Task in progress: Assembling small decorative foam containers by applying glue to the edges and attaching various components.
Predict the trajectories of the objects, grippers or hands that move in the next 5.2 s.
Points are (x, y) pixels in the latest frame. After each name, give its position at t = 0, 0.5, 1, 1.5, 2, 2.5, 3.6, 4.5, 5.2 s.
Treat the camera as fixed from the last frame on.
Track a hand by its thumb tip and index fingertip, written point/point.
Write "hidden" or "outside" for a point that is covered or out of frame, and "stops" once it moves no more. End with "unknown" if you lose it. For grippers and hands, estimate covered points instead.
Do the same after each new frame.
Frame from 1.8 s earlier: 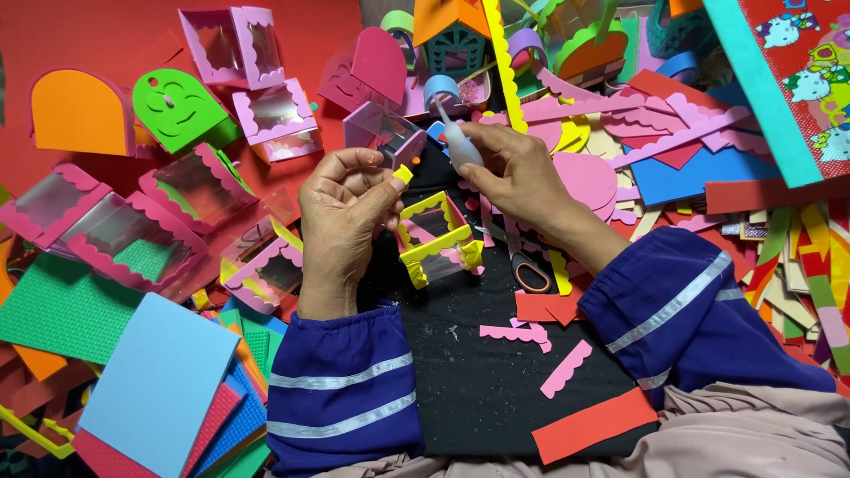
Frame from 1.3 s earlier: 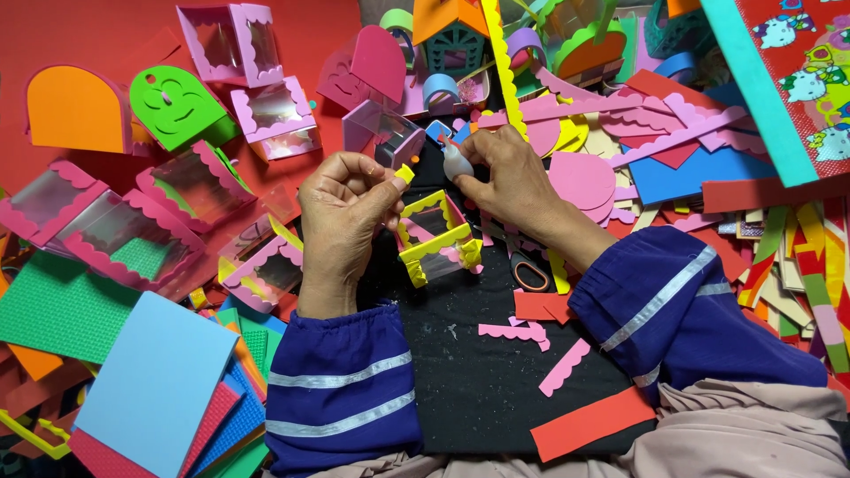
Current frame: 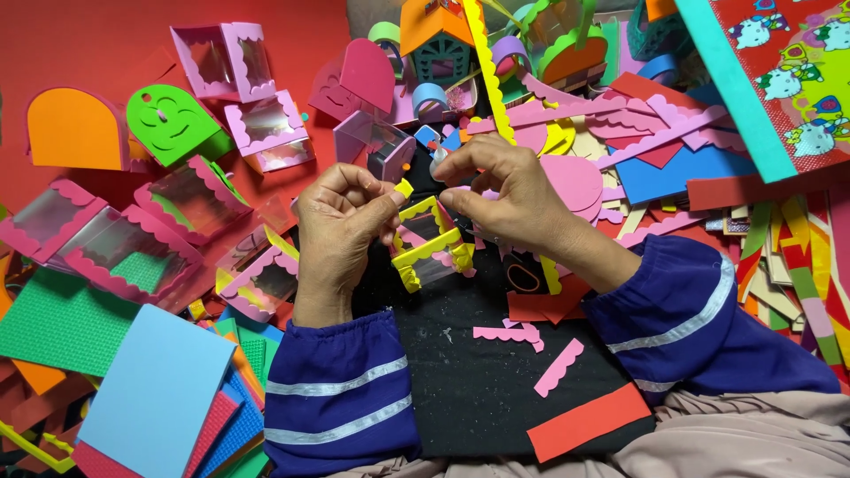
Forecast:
small yellow foam piece: (404, 189) (412, 195) (422, 201) (427, 205) (433, 201) (459, 207) (460, 226) (448, 232) (453, 234)
left hand: (397, 194)/(372, 188) (403, 201)/(378, 189) (414, 205)/(387, 192) (419, 209)/(393, 192) (418, 209)/(393, 183) (431, 269)/(426, 228) (418, 235)/(425, 226) (431, 237)/(438, 228) (438, 237)/(445, 228)
right hand: (441, 196)/(438, 176) (448, 208)/(434, 174) (434, 215)/(422, 193) (435, 221)/(425, 201) (438, 212)/(431, 198) (467, 217)/(457, 202) (463, 225)/(466, 215) (464, 240)/(469, 229) (470, 246)/(471, 233)

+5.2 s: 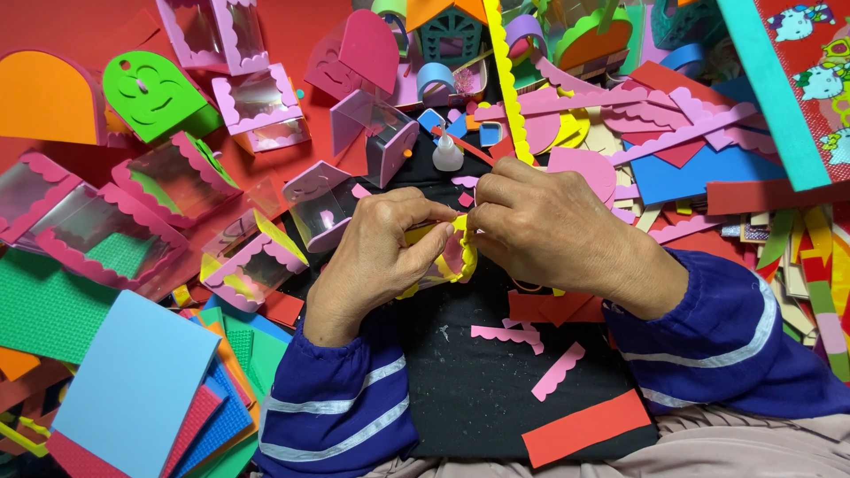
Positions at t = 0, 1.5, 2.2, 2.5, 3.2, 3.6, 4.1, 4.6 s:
pink foam container with yellow scalloped trim: (436, 252) (381, 260) (412, 276) (412, 274) (412, 276) (411, 278) (429, 280) (454, 275)
small yellow foam piece: (461, 223) (469, 245) (471, 246) (479, 243) (491, 240) (487, 243) (483, 248) hidden
left hand: (448, 227)/(455, 218) (376, 229)/(388, 214) (434, 247)/(441, 238) (430, 235)/(438, 234) (430, 231)/(438, 217) (430, 233)/(441, 217) (447, 237)/(458, 223) (468, 226)/(477, 210)
right hand: (480, 237)/(481, 224) (512, 247)/(491, 237) (490, 244)/(489, 243) (495, 245)/(492, 248) (507, 236)/(515, 253) (496, 261)/(507, 279) (497, 249)/(508, 266) (496, 233)/(513, 252)

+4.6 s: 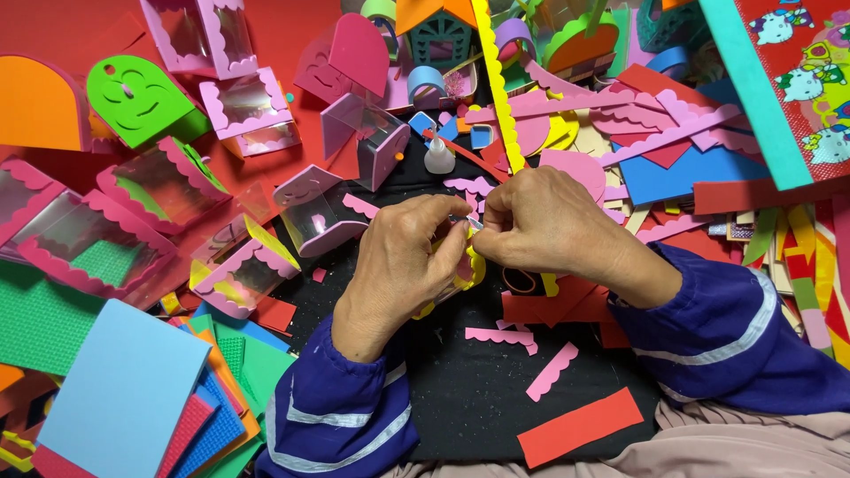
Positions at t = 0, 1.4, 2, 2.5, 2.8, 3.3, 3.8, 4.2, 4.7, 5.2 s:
pink foam container with yellow scalloped trim: (449, 272) (443, 263) (449, 250) (448, 251) (445, 256) (439, 256) (446, 255) (446, 252) (443, 249) (452, 201)
left hand: (461, 224)/(470, 208) (449, 215)/(458, 198) (452, 204)/(456, 188) (445, 209)/(449, 191) (444, 227)/(450, 190) (437, 230)/(440, 189) (445, 225)/(451, 185) (453, 238)/(449, 177) (448, 234)/(445, 178) (441, 209)/(435, 168)
right hand: (489, 230)/(506, 249) (472, 229)/(479, 227) (479, 224)/(469, 211) (474, 221)/(465, 210) (465, 226)/(462, 200) (466, 226)/(453, 216) (466, 224)/(457, 209) (466, 222)/(457, 209) (462, 224)/(454, 202) (481, 212)/(471, 193)

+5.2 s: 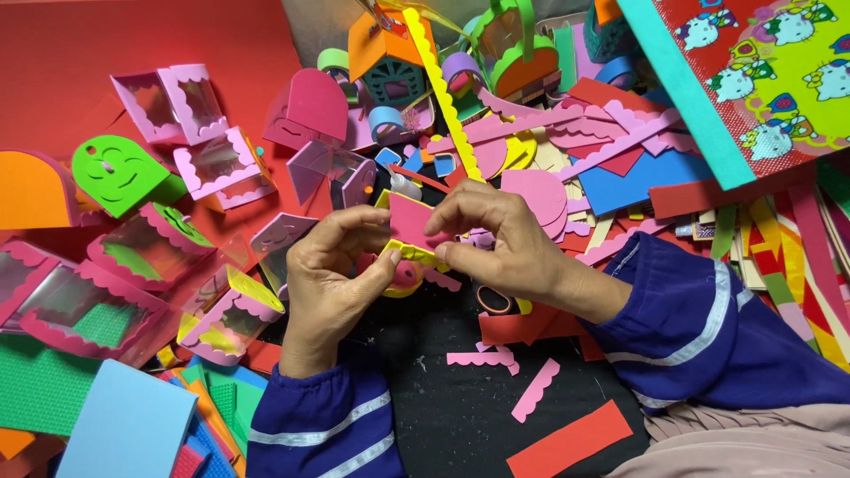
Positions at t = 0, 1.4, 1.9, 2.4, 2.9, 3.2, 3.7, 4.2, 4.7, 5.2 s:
pink foam container with yellow scalloped trim: (410, 243) (403, 208) (403, 207) (407, 208) (415, 228) (407, 240) (405, 241) (432, 253) (432, 258) (424, 257)
left hand: (401, 252)/(389, 215) (430, 256)/(431, 255) (427, 249)/(421, 247) (425, 257)/(405, 251) (375, 236)/(360, 206) (345, 240)/(364, 197) (352, 231)/(360, 199) (402, 262)/(374, 186) (422, 261)/(384, 191) (419, 259)/(380, 191)
right hand: (440, 250)/(428, 234) (437, 234)/(441, 238) (433, 240)/(439, 232) (436, 245)/(443, 151) (439, 227)/(454, 140) (444, 218)/(447, 152) (437, 227)/(434, 165) (429, 246)/(416, 205) (432, 232)/(429, 198) (441, 234)/(433, 197)

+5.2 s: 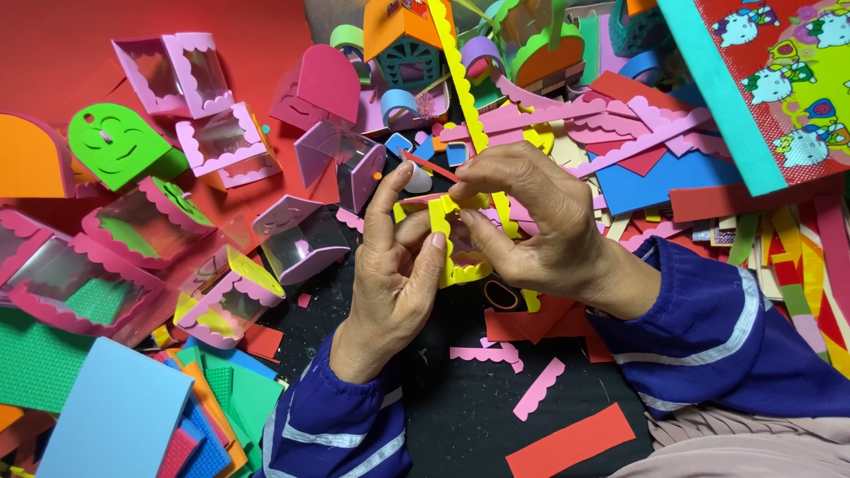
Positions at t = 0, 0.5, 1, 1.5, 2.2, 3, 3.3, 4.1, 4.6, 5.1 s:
small white glue bottle: (417, 178) (417, 178) (417, 178) (417, 178) (417, 178) (500, 168) (517, 218) (506, 228) (507, 233) (503, 238)
pink foam container with yellow scalloped trim: (448, 240) (449, 235) (421, 198) (390, 207) (357, 201) (389, 240) (396, 244) stops
left hand: (440, 242)/(404, 167) (414, 246)/(395, 174) (451, 263)/(382, 168) (432, 252)/(364, 226) (406, 246)/(318, 240) (433, 282)/(355, 259) (442, 280)/(375, 249) (450, 290)/(382, 250) (448, 290)/(381, 252) (448, 289)/(376, 256)
right hand: (467, 216)/(463, 176) (473, 284)/(437, 172) (464, 271)/(459, 109) (538, 193)/(514, 130) (448, 204)/(445, 144) (516, 197)/(490, 159) (563, 230)/(506, 205) (562, 232)/(495, 220) (563, 237)/(498, 227) (566, 243)/(494, 226)

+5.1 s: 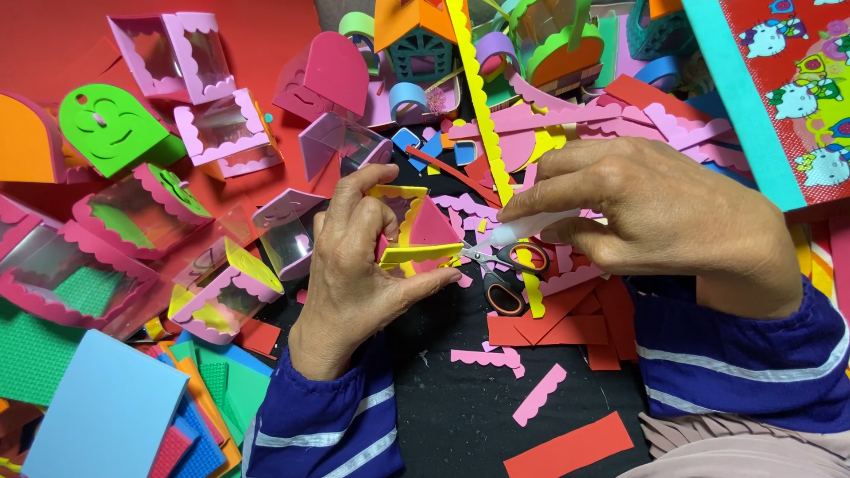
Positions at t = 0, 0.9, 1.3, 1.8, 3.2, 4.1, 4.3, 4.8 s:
small white glue bottle: (529, 227) (524, 233) (522, 232) (523, 229) (473, 202) (475, 184) (481, 168) (496, 148)
pink foam container with yellow scalloped trim: (417, 232) (418, 231) (416, 230) (414, 228) (390, 214) (379, 207) (392, 215) (388, 210)
left hand: (464, 278)/(394, 241) (455, 268)/(394, 243) (460, 272)/(398, 245) (446, 262)/(388, 244) (425, 246)/(364, 240) (415, 227)/(363, 186) (389, 212)/(369, 180) (410, 271)/(341, 149)
right hand: (587, 236)/(515, 215) (571, 231)/(515, 223) (575, 231)/(512, 221) (585, 226)/(518, 219) (436, 238)/(429, 219) (434, 224)/(427, 191) (436, 196)/(436, 172) (453, 172)/(446, 154)

